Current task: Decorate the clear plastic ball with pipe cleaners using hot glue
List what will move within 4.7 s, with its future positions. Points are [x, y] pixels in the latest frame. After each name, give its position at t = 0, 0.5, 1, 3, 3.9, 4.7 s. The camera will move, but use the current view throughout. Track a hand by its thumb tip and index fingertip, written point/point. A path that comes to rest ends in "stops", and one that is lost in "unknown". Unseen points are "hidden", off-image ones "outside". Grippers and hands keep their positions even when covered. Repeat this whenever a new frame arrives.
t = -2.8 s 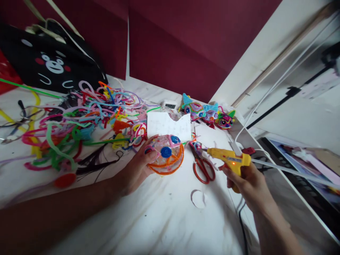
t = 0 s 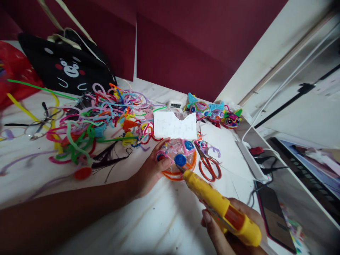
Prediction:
clear plastic ball decorated with pipe cleaners: [177, 158] [176, 157] [176, 158] [174, 160] [175, 163] [168, 151]
yellow hot glue gun: hidden hidden [209, 204] [246, 190] [229, 142] [211, 161]
left hand: [171, 159]/[170, 135] [171, 159]/[170, 139] [170, 159]/[169, 140] [171, 157]/[168, 142] [166, 159]/[167, 141] [162, 146]/[159, 133]

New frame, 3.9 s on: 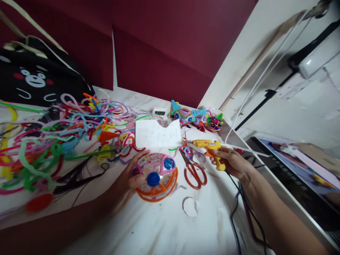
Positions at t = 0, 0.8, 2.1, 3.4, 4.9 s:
clear plastic ball decorated with pipe cleaners: [156, 176] [148, 164] [156, 179] [153, 170] [152, 170]
yellow hot glue gun: [211, 148] [195, 168] hidden [197, 173] [202, 208]
left hand: [145, 174]/[148, 152] [138, 160]/[139, 144] [152, 190]/[149, 151] [145, 171]/[145, 150] [144, 167]/[144, 150]
right hand: [211, 153]/[212, 152] [200, 172]/[198, 168] [168, 190]/[176, 170] [211, 185]/[210, 190] [191, 214]/[190, 198]

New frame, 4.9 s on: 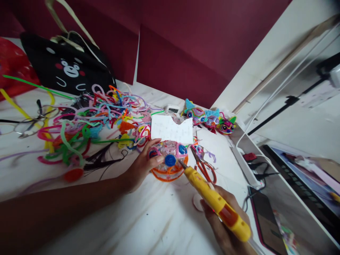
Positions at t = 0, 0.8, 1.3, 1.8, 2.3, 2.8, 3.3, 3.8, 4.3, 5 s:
clear plastic ball decorated with pipe cleaners: [168, 160] [168, 161] [169, 162] [169, 162] [169, 162] [169, 163] [170, 163] [176, 170] [176, 166] [177, 158]
yellow hot glue gun: [215, 200] [205, 198] [202, 199] [203, 199] [206, 201] [235, 183] [211, 179] [213, 182] [216, 185] [216, 185]
left hand: [164, 155]/[161, 141] [164, 156]/[161, 142] [166, 157]/[162, 143] [166, 157]/[162, 143] [166, 157]/[162, 143] [165, 157]/[163, 144] [166, 161]/[163, 140] [172, 175]/[168, 143] [172, 173]/[168, 140] [174, 164]/[165, 137]
right hand: [204, 204]/[203, 190] [199, 196]/[193, 188] [196, 197]/[192, 189] [201, 203]/[195, 191] [202, 203]/[198, 191] [221, 195]/[219, 202] [214, 184]/[216, 181] [195, 177]/[194, 161] [189, 176]/[193, 161] [195, 168]/[191, 151]

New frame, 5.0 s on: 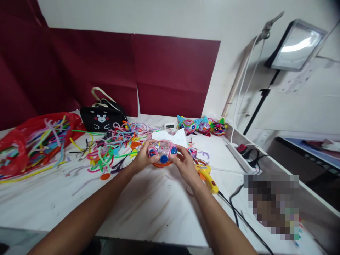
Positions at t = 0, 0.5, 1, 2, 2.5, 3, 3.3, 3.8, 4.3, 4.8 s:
clear plastic ball decorated with pipe cleaners: [163, 153] [160, 156] [159, 156] [160, 155] [161, 158] stops
left hand: [161, 157]/[156, 143] [157, 161]/[154, 145] [158, 161]/[154, 145] [159, 158]/[154, 146] [158, 163]/[157, 148] [158, 169]/[157, 148] stops
right hand: [170, 154]/[171, 147] [165, 160]/[174, 148] [165, 159]/[173, 148] [163, 160]/[171, 149] [166, 161]/[174, 151] [167, 163]/[175, 153] stops

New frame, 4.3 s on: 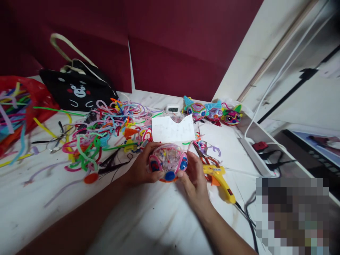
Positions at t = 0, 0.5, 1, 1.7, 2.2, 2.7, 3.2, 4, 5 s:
clear plastic ball decorated with pipe cleaners: [168, 162] [168, 163] [168, 165] [166, 170] [167, 167] stops
left hand: [165, 175]/[161, 146] [165, 176]/[163, 146] [163, 186]/[162, 146] [159, 196]/[159, 146] [162, 191]/[160, 147] [161, 187]/[161, 143] [161, 188]/[157, 142] [162, 189]/[154, 141] [161, 189]/[152, 143]
right hand: [177, 171]/[186, 153] [178, 171]/[186, 153] [177, 180]/[190, 156] [175, 193]/[194, 161] [177, 186]/[193, 158] [178, 186]/[196, 158] [176, 190]/[197, 158] [177, 193]/[206, 162] [178, 188]/[198, 158]

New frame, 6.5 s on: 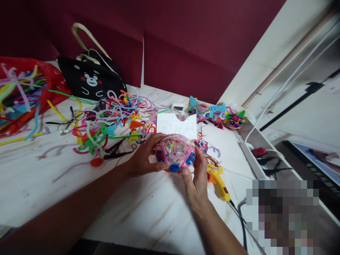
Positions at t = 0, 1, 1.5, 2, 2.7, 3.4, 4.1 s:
clear plastic ball decorated with pipe cleaners: [175, 154] [178, 157] [179, 157] [178, 158] [171, 166] stops
left hand: [168, 168]/[168, 138] [173, 173]/[172, 140] [166, 156]/[172, 139] [167, 154]/[171, 139] [161, 144]/[175, 143] [163, 144]/[174, 142] [161, 147]/[170, 141]
right hand: [181, 170]/[196, 147] [167, 172]/[197, 145] [166, 173]/[197, 146] [168, 172]/[199, 146] [160, 187]/[193, 153] [162, 183]/[194, 152] [163, 182]/[194, 151]

